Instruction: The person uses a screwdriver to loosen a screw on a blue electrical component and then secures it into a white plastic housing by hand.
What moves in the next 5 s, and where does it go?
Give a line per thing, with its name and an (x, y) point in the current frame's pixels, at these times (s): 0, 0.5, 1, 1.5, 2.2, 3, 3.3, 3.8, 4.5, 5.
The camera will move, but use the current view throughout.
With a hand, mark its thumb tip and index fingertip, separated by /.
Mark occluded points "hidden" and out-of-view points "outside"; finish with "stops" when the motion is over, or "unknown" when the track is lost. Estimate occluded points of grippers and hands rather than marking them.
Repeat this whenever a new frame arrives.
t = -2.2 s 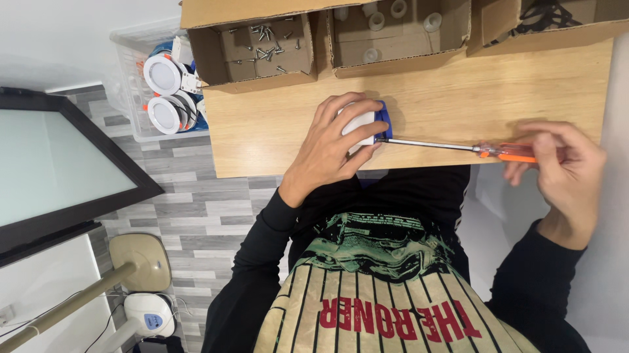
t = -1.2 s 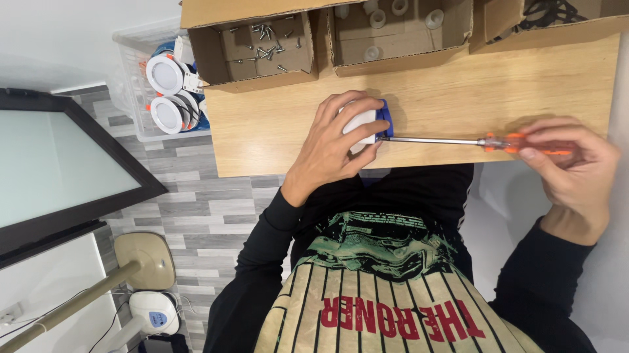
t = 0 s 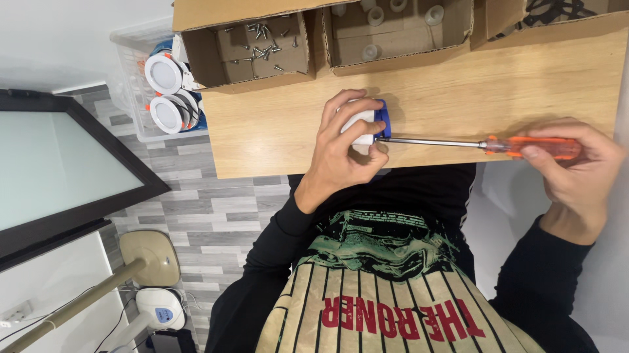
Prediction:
orange-handled screwdriver: (484, 145) (483, 148) (483, 142) (485, 145) (489, 146) (509, 130) (506, 105) (479, 88) (477, 89) (472, 97)
blue socket with flip lid: (383, 120) (383, 120) (384, 119) (383, 120) (383, 120) (386, 123) (386, 123) (385, 121) (374, 131) (374, 140)
white plastic housing: (358, 125) (357, 126) (359, 125) (358, 126) (358, 126) (363, 124) (363, 124) (369, 118) (372, 137) (372, 132)
small metal screw: (377, 138) (377, 140) (378, 139) (377, 139) (380, 139) (350, 114) hidden hidden hidden hidden
left hand: (372, 140)/(381, 131) (372, 141)/(380, 131) (373, 141)/(381, 132) (374, 141)/(381, 132) (377, 139)/(381, 131) (348, 121)/(347, 118) (286, 70)/(271, 80) (391, 144)/(399, 99) (391, 153)/(392, 104) (393, 163)/(392, 126)
right hand: (521, 149)/(533, 132) (538, 128)/(526, 128) (516, 156)/(534, 128) (519, 156)/(542, 140) (532, 157)/(547, 148) (558, 145)/(576, 141) (545, 118)/(564, 116) (507, 95)/(524, 79) (500, 103)/(518, 92) (486, 104)/(498, 95)

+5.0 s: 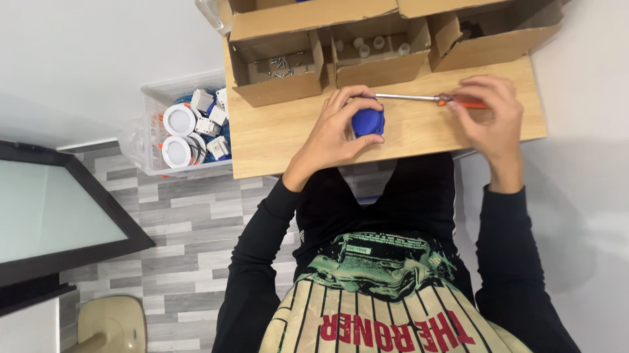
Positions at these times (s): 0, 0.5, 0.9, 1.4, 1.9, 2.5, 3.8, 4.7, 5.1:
orange-handled screwdriver: (435, 99) (435, 93) (435, 93) (435, 93) (427, 96) outside outside stops
blue socket with flip lid: (368, 123) (418, 76) outside outside outside outside outside outside outside
black rubber gasket: hidden (425, 75) outside hidden hidden hidden hidden hidden hidden
left hand: (384, 141)/(381, 109) (423, 108)/(425, 61) outside outside outside outside outside outside outside
right hand: (447, 102)/(453, 94) (435, 62)/(432, 53) outside (543, 4)/outside (412, 104)/(409, 92) outside outside outside outside

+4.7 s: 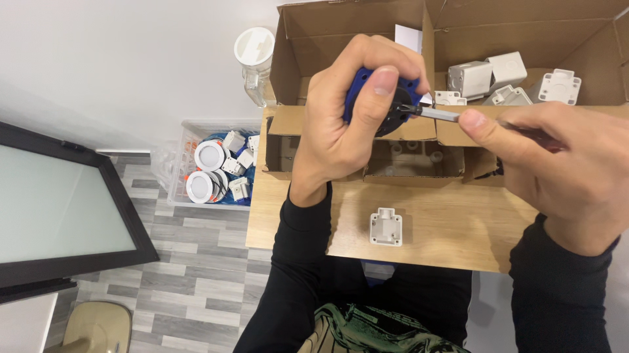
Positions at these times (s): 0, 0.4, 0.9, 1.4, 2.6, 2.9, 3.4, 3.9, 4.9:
orange-handled screwdriver: (516, 128) (516, 139) (513, 133) (493, 134) (500, 135) (485, 131) (465, 153) (550, 108) (593, 101)
blue socket with flip lid: (387, 100) (377, 98) (390, 103) (378, 98) (379, 102) (367, 93) (357, 112) (360, 103) (345, 109)
left hand: (388, 72)/(413, 78) (367, 66)/(399, 72) (385, 68)/(415, 80) (369, 64)/(391, 77) (365, 65)/(400, 80) (356, 56)/(387, 72) (355, 87)/(382, 91) (337, 99)/(380, 69) (386, 142)/(327, 76)
right hand: (516, 101)/(468, 115) (515, 120)/(477, 127) (522, 109)/(469, 130) (495, 112)/(440, 128) (489, 115)/(462, 135) (474, 112)/(436, 131) (437, 148)/(424, 151) (546, 93)/(540, 84) (582, 86)/(585, 71)

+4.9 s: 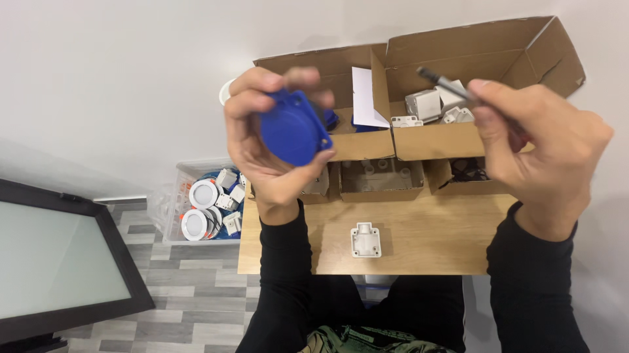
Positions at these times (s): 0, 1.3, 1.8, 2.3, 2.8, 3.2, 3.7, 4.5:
orange-handled screwdriver: (491, 108) (511, 97) (469, 139) (465, 139) (496, 105) (493, 95) (482, 133) (458, 148)
blue socket with flip lid: (293, 127) (292, 109) (416, 121) (412, 123) (409, 132) (405, 134) (408, 125) (404, 125)
left hand: (331, 151)/(274, 105) (272, 137)/(289, 66) (398, 102)/(422, 78) (389, 96)/(422, 82) (392, 101)/(432, 93) (392, 100)/(434, 98) (391, 95)/(431, 89) (388, 100)/(427, 84)
right hand: (481, 98)/(479, 87) (493, 90)/(497, 77) (396, 159)/(434, 86) (418, 140)/(430, 93) (488, 100)/(442, 104) (485, 82)/(444, 111) (446, 124)/(445, 93) (393, 150)/(428, 99)

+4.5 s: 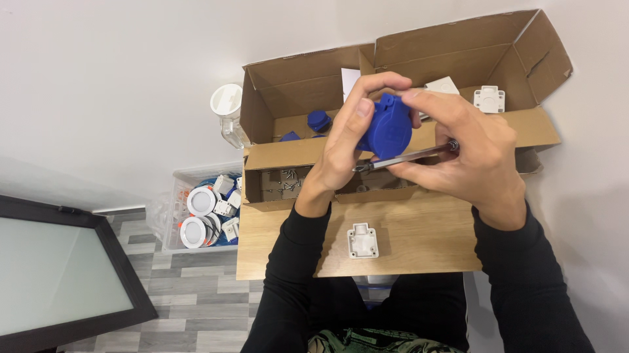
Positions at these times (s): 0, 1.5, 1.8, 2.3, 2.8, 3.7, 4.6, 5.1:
orange-handled screwdriver: (442, 148) (440, 149) (440, 150) (439, 150) (438, 151) (432, 149) stops
right hand: (379, 153)/(409, 100) (379, 152)/(408, 101) (379, 157)/(409, 101) (379, 162)/(408, 102) (376, 155)/(407, 100) (373, 152)/(397, 102) (372, 150)/(394, 107) (368, 155)/(391, 107)

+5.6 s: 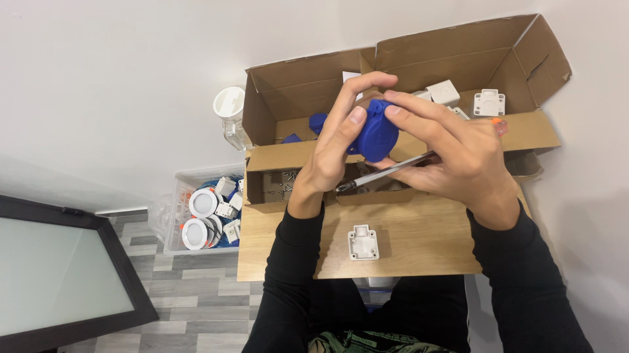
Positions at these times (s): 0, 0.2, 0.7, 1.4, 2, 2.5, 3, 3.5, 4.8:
orange-handled screwdriver: (429, 155) (430, 155) (454, 147) (458, 133) (437, 160) (441, 155) (459, 147) (456, 143) (468, 144)
blue socket with flip lid: (374, 131) (375, 133) (377, 141) (371, 142) (372, 142) (376, 131) (377, 123) (381, 122) (390, 125)
left hand: (362, 111)/(392, 82) (363, 110)/(393, 83) (363, 111)/(396, 93) (356, 109)/(398, 101) (360, 125)/(393, 92) (372, 154)/(379, 88) (389, 152)/(371, 93) (376, 141)/(382, 97) (384, 140)/(382, 107)
right hand: (369, 152)/(391, 110) (369, 155)/(391, 112) (397, 176)/(407, 127) (415, 154)/(415, 119) (368, 161)/(397, 129) (378, 157)/(404, 123) (413, 153)/(431, 99) (403, 129)/(416, 98) (411, 140)/(427, 101)

